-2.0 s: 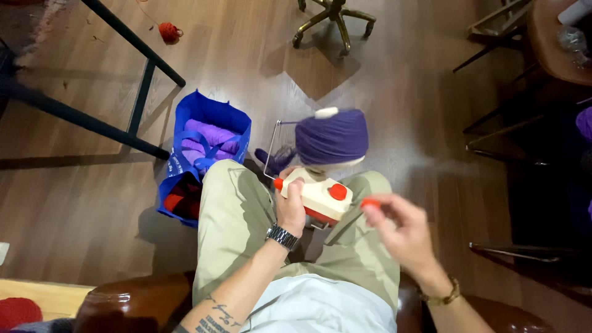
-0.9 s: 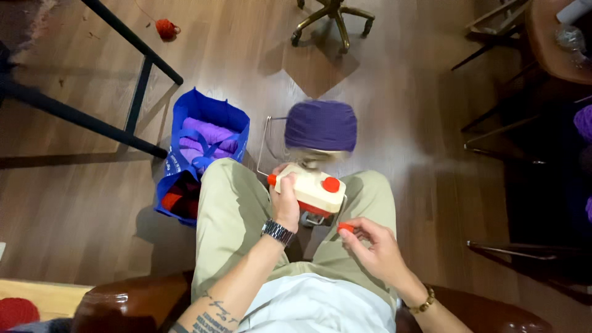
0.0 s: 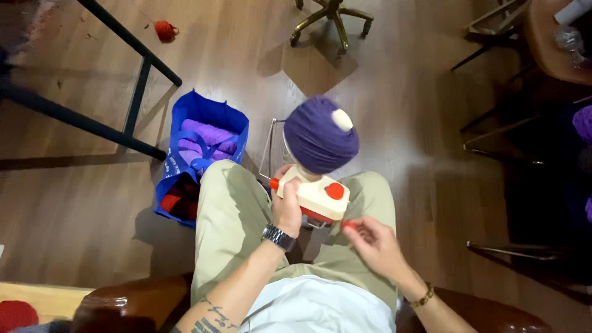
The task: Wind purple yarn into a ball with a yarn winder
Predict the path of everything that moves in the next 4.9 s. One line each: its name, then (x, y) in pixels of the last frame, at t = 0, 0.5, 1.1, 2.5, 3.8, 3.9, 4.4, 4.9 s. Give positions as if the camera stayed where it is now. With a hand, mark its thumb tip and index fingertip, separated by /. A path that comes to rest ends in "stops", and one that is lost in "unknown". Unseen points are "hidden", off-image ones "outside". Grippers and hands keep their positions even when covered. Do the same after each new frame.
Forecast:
right hand: (346, 231)/(342, 230) (370, 198)/(371, 189) (372, 184)/(372, 180) (341, 239)/(342, 239) (367, 192)/(366, 188) (373, 183)/(373, 178) (337, 236)/(337, 239) (374, 181)/(371, 181)

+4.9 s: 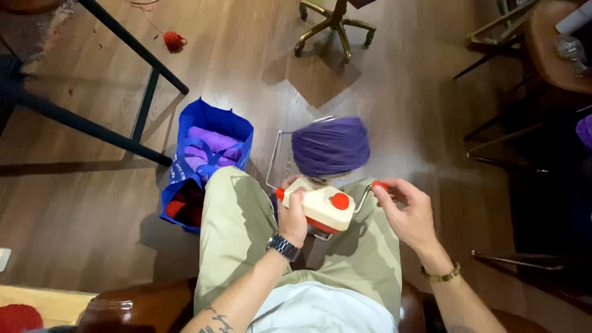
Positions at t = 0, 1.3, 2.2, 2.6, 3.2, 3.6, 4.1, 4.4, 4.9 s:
dark purple yarn ball: (330, 146) (334, 152) (334, 147) (342, 150) (332, 146) (344, 149) (340, 153) (338, 153) (337, 142)
left hand: (300, 192)/(303, 181) (306, 199)/(306, 187) (302, 195)/(301, 179) (310, 196)/(308, 183) (305, 190)/(299, 179) (312, 195)/(305, 182) (312, 199)/(306, 187) (309, 199)/(305, 186) (309, 192)/(305, 182)
right hand: (376, 188)/(373, 188) (380, 199)/(379, 192) (349, 245)/(347, 247) (381, 198)/(376, 195) (350, 245)/(348, 241) (362, 222)/(360, 219) (379, 195)/(377, 191) (379, 194)/(377, 189) (363, 230)/(358, 235)

